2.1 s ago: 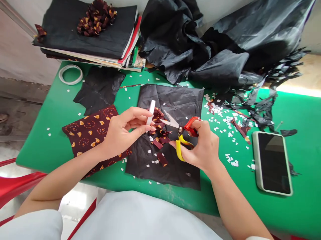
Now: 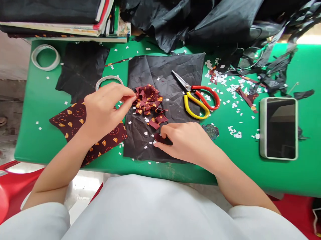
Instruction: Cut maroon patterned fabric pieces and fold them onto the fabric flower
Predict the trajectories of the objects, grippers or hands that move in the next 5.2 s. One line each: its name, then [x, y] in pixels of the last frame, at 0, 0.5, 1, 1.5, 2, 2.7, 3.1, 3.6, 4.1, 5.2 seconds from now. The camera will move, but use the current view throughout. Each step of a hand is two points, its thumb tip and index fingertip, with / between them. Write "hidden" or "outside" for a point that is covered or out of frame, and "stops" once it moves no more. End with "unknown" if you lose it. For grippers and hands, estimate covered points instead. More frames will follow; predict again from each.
small maroon fabric piece: [160, 138] [157, 126] [156, 127] [157, 123] [160, 125] [156, 125] [155, 124] [155, 124] [156, 126] [156, 130]
left hand: [133, 98]/[137, 100] [153, 127]/[157, 116] [154, 128]/[156, 123] [154, 124]/[155, 121] [154, 128]/[158, 130] [154, 123]/[152, 122] [154, 122]/[152, 121] [154, 122]/[152, 122] [154, 122]/[155, 122] [153, 129]/[155, 133]
right hand: [158, 141]/[167, 139] [161, 131]/[166, 135] [156, 129]/[158, 125] [158, 124]/[160, 128] [160, 122]/[162, 124] [159, 123]/[158, 123] [159, 123]/[158, 124] [159, 125]/[157, 128] [158, 126]/[157, 130] [160, 130]/[162, 138]

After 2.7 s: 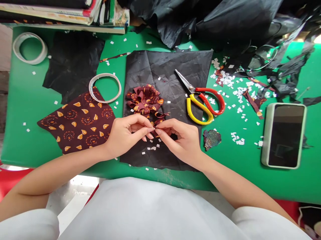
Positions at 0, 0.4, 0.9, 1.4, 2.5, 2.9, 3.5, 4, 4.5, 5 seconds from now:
small maroon fabric piece: [155, 131] [154, 130] [154, 129] [154, 131] [154, 136] [150, 128] [152, 129] [151, 130] [149, 128] [149, 129]
left hand: [152, 129]/[150, 128] [152, 128]/[150, 127] [152, 129]/[151, 128] [152, 128]/[154, 128] [151, 135]/[153, 139] [147, 127]/[147, 132] [149, 126]/[147, 131] [149, 127]/[147, 133] [146, 124]/[145, 131] [148, 126]/[146, 132]
right hand: [158, 129]/[157, 129] [158, 129]/[157, 131] [158, 131]/[156, 135] [156, 132]/[155, 137] [159, 136]/[160, 145] [155, 128]/[159, 135] [154, 126]/[157, 132] [154, 125]/[156, 132] [153, 124]/[152, 127] [153, 124]/[153, 131]

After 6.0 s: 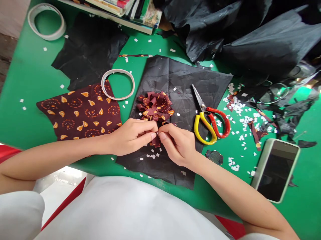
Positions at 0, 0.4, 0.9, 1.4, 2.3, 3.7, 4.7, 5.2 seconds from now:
right hand: [161, 133]/[160, 138] [160, 133]/[161, 139] [161, 135]/[161, 142] [159, 136]/[159, 142] [158, 138]/[160, 145] [157, 136]/[157, 142] [158, 135]/[157, 141] [157, 136]/[159, 143]

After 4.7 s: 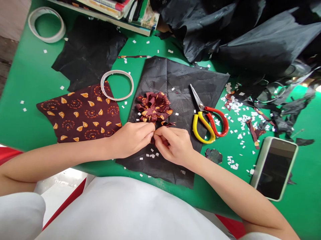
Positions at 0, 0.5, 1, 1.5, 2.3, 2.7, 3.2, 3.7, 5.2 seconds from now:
left hand: [152, 131]/[149, 137] [151, 131]/[147, 138] [151, 133]/[145, 140] [151, 133]/[146, 140] [153, 133]/[149, 140] [153, 133]/[151, 140] [155, 134]/[150, 139] [155, 137]/[148, 141] [153, 136]/[150, 140]
right hand: [157, 134]/[157, 140] [156, 135]/[158, 142] [157, 137]/[158, 143] [157, 136]/[158, 143] [159, 136]/[161, 142] [160, 135]/[163, 142] [160, 136]/[161, 142] [157, 140]/[158, 143] [160, 132]/[161, 139]

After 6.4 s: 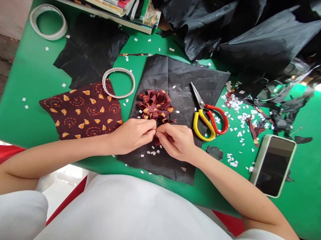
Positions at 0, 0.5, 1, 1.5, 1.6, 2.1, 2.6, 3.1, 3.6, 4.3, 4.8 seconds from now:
small maroon fabric piece: [156, 133] [156, 134] [156, 135] [155, 135] [155, 136] [156, 136] [156, 136] [156, 136] [157, 136] [162, 136] [160, 133]
left hand: [154, 130]/[149, 136] [153, 130]/[147, 136] [155, 132]/[151, 137] [153, 131]/[147, 138] [153, 131]/[147, 138] [153, 132]/[148, 138] [152, 133]/[148, 138] [153, 133]/[147, 139] [153, 133]/[147, 139] [151, 142]/[142, 144] [159, 140]/[156, 130]
right hand: [159, 132]/[158, 137] [158, 132]/[158, 138] [159, 134]/[160, 140] [158, 135]/[159, 141] [158, 134]/[159, 141] [158, 135]/[159, 140] [158, 135]/[160, 140] [160, 136]/[160, 141] [160, 135]/[161, 141] [166, 130]/[170, 138] [165, 130]/[164, 134]

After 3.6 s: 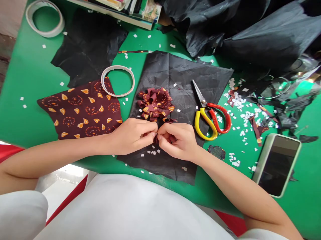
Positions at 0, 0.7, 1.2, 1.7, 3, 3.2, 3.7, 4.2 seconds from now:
small maroon fabric piece: [157, 135] [163, 136] [160, 132] [154, 122] [156, 109] stops
left hand: [153, 133]/[147, 138] [151, 141]/[143, 144] [159, 139]/[156, 129] [154, 121]/[148, 118] [153, 105]/[155, 107] [153, 106]/[155, 108] [151, 107]/[154, 110] [145, 111]/[160, 109]
right hand: [160, 134]/[162, 141] [167, 130]/[171, 138] [166, 129]/[165, 134] [164, 127]/[163, 132] [160, 130]/[159, 135] stops

